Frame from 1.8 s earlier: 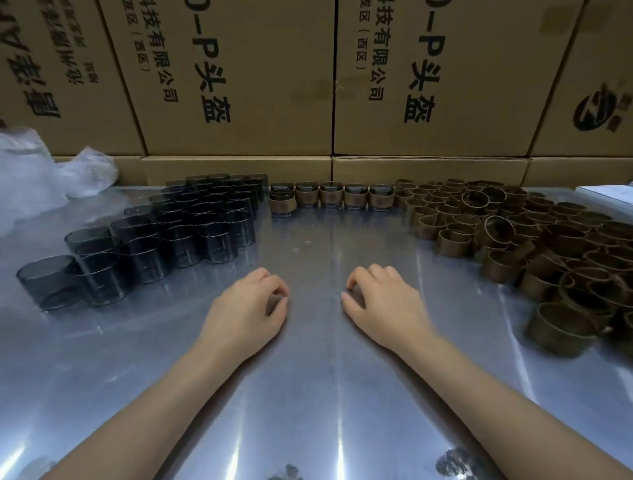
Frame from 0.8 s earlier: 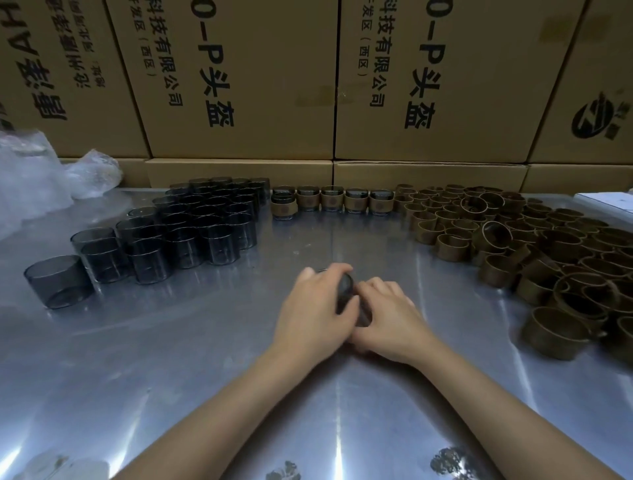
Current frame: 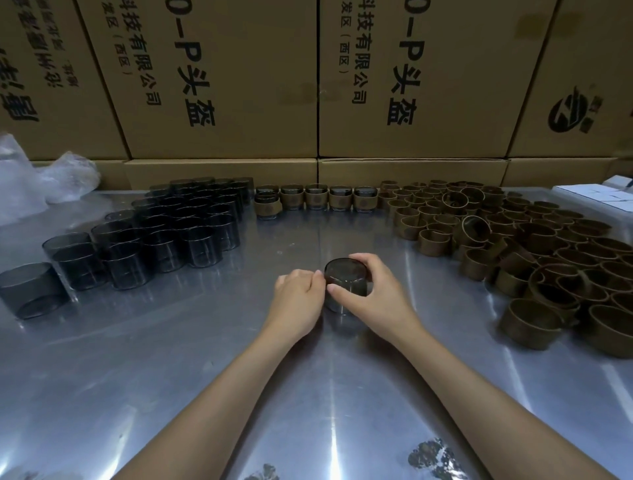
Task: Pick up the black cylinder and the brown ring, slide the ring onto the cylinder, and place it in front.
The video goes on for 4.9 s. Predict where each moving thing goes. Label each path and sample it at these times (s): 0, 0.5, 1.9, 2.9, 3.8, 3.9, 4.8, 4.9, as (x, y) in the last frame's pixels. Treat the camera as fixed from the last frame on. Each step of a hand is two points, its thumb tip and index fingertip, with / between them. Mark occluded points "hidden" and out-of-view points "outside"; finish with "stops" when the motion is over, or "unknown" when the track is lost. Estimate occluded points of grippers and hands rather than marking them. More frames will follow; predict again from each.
smoky black glass cylinder: (346, 284) (345, 286) (346, 286) (355, 280) (353, 261) (353, 261) (352, 305) (351, 304)
brown ring sleeve: (477, 263) (481, 261) (345, 259) (354, 263) (349, 260) (350, 260) (350, 286) (349, 284)
left hand: (312, 269)/(325, 293) (306, 260)/(326, 267) (343, 259)/(360, 266) (336, 248)/(351, 256) (334, 261)/(365, 265) (333, 261)/(361, 260) (332, 238)/(358, 276) (330, 235)/(355, 283)
right hand: (325, 285)/(346, 255) (449, 273)/(454, 256) (358, 244)/(345, 258) (372, 243)/(355, 247) (375, 235)/(334, 248) (376, 231)/(335, 246) (367, 240)/(351, 285) (366, 238)/(355, 282)

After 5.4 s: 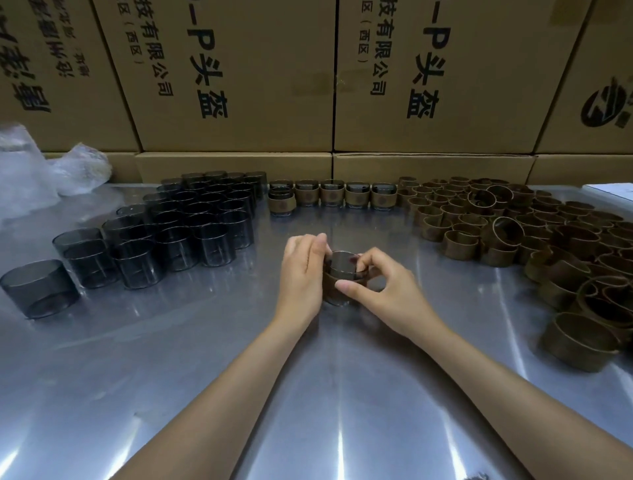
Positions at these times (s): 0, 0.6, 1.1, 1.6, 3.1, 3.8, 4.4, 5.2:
smoky black glass cylinder: (343, 278) (317, 212) (307, 201) stops
smoky black glass cylinder: (40, 288) hidden hidden hidden (224, 284) (368, 287) (367, 293) (367, 293)
brown ring sleeve: (342, 286) (317, 214) (307, 203) stops
brown ring sleeve: (460, 245) (460, 245) (460, 245) (460, 245) (460, 245) (460, 245) (459, 243) (429, 219)
left hand: (320, 236)/(332, 254) (289, 207)/(267, 189) (292, 204)/(275, 187) (292, 205)/(268, 182) (244, 279)/(233, 296) (335, 270)/(354, 267) (310, 282)/(337, 273) (319, 275)/(339, 266)
right hand: (336, 282)/(357, 277) (312, 207)/(331, 198) (306, 197)/(323, 197) (319, 202)/(326, 199) (329, 314)/(333, 298) (345, 287)/(375, 251) (434, 259)/(440, 242) (425, 228)/(437, 199)

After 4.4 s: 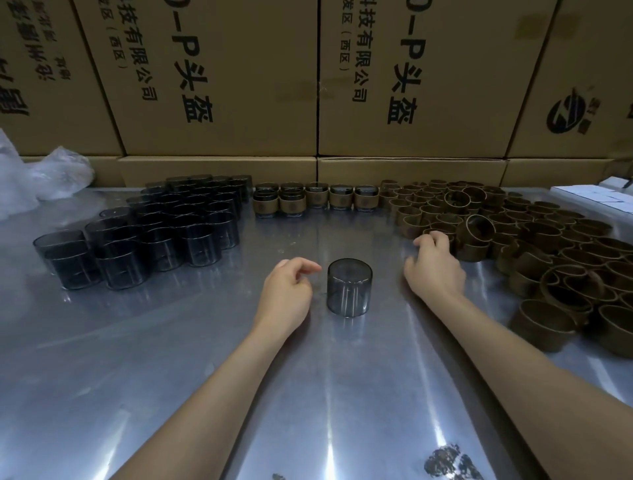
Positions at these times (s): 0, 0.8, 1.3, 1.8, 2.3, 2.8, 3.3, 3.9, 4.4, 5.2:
smoky black glass cylinder: (349, 287) (349, 287) (354, 293) (356, 291) (355, 289) (351, 290) (362, 273) (365, 268) (376, 302) (368, 301)
brown ring sleeve: (436, 240) (406, 217) (356, 260) (356, 269) (354, 267) (351, 272) (364, 258) (364, 268) (375, 295) (367, 294)
left hand: (294, 278)/(320, 269) (303, 271)/(322, 262) (349, 246)/(375, 257) (340, 253)/(366, 256) (333, 245)/(357, 260) (335, 252)/(356, 265) (356, 256)/(365, 275) (339, 276)/(365, 273) (351, 241)/(359, 288) (349, 245)/(354, 289)
right hand: (413, 255)/(418, 239) (401, 223)/(412, 197) (362, 247)/(343, 252) (359, 266)/(357, 244) (366, 251)/(363, 243) (365, 250)/(362, 240) (371, 248)/(354, 259) (400, 257)/(348, 262) (390, 229)/(385, 280) (392, 231)/(382, 287)

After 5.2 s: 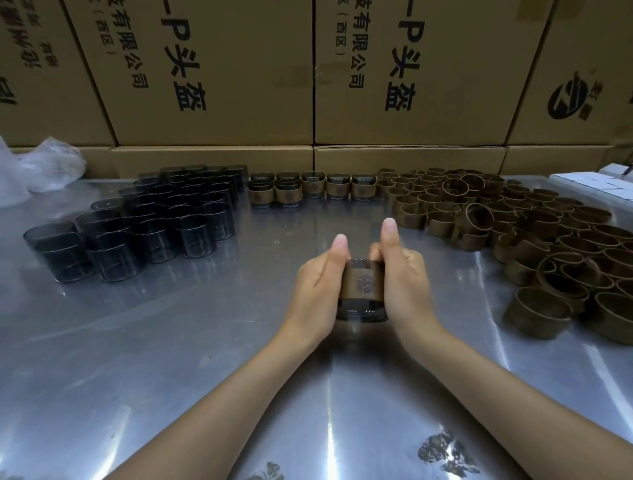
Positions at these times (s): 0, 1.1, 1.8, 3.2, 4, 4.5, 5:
smoky black glass cylinder: (362, 290) (321, 201) (313, 191) stops
smoky black glass cylinder: (118, 256) (118, 256) (118, 256) (118, 256) (241, 265) (323, 255) (337, 265)
brown ring sleeve: (362, 283) (322, 206) (315, 196) stops
left hand: (344, 234)/(349, 279) (288, 210)/(277, 185) (300, 211)/(285, 183) (280, 284)/(276, 265) (260, 265)/(252, 242) (298, 237)/(310, 232) (307, 258)/(316, 256)
right hand: (387, 220)/(377, 276) (310, 199)/(333, 191) (307, 191)/(328, 199) (300, 272)/(306, 261) (295, 295)/(306, 274) (309, 271)/(330, 244) (318, 262)/(344, 228)

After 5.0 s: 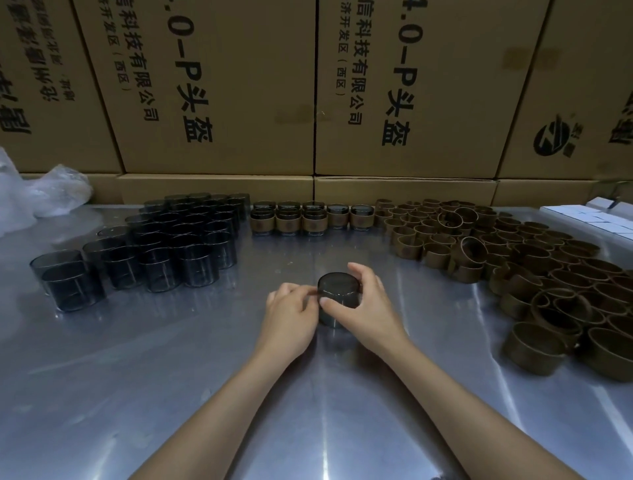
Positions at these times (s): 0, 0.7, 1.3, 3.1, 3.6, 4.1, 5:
smoky black glass cylinder: (338, 298) (338, 297) (338, 297) (345, 291) (345, 294) (347, 283) (349, 329)
brown ring sleeve: (471, 251) (473, 250) (354, 241) (346, 264) (345, 275) (347, 276) (348, 313)
left hand: (309, 289)/(317, 287) (300, 292)/(314, 290) (351, 288)/(336, 234) (325, 262)/(346, 265) (322, 262)/(347, 269) (335, 267)/(345, 278) (328, 261)/(350, 307)
right hand: (320, 294)/(345, 260) (449, 260)/(459, 253) (344, 284)/(339, 252) unknown

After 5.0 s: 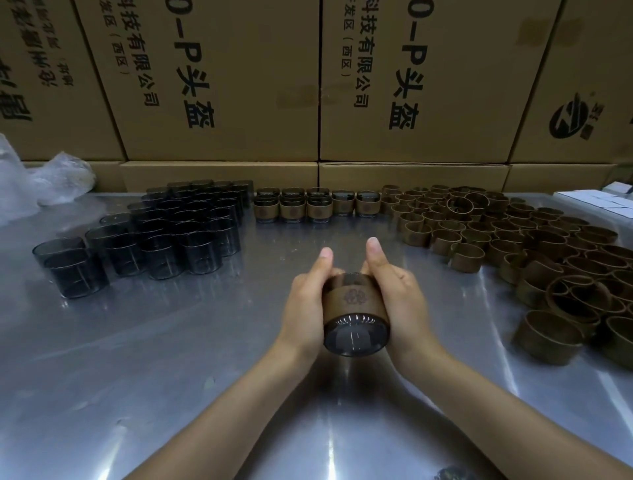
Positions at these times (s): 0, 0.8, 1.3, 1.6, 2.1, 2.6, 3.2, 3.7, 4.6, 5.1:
smoky black glass cylinder: (355, 316) (332, 303) (351, 238) (349, 217) (345, 210) stops
smoky black glass cylinder: (77, 273) (77, 273) (77, 273) (77, 273) (77, 273) (77, 273) (77, 273) (194, 277) (351, 280) (349, 287)
brown ring sleeve: (354, 299) (332, 309) (350, 241) (349, 219) (344, 213) stops
left hand: (333, 246)/(356, 293) (315, 249)/(321, 288) (287, 226)/(274, 213) (291, 220)/(278, 194) (294, 222)/(283, 196) (278, 227)/(282, 214) (148, 277)/(130, 239) (212, 274)/(199, 294) (322, 292)/(341, 269) (297, 290)/(316, 268)
right hand: (368, 243)/(364, 292) (321, 300)/(340, 297) (342, 237)/(365, 215) (344, 213)/(364, 198) (342, 207)/(363, 197) (349, 229)/(355, 216) (323, 307)/(332, 278) (325, 304)/(335, 286) (335, 284)/(355, 244) (439, 269)/(448, 252)

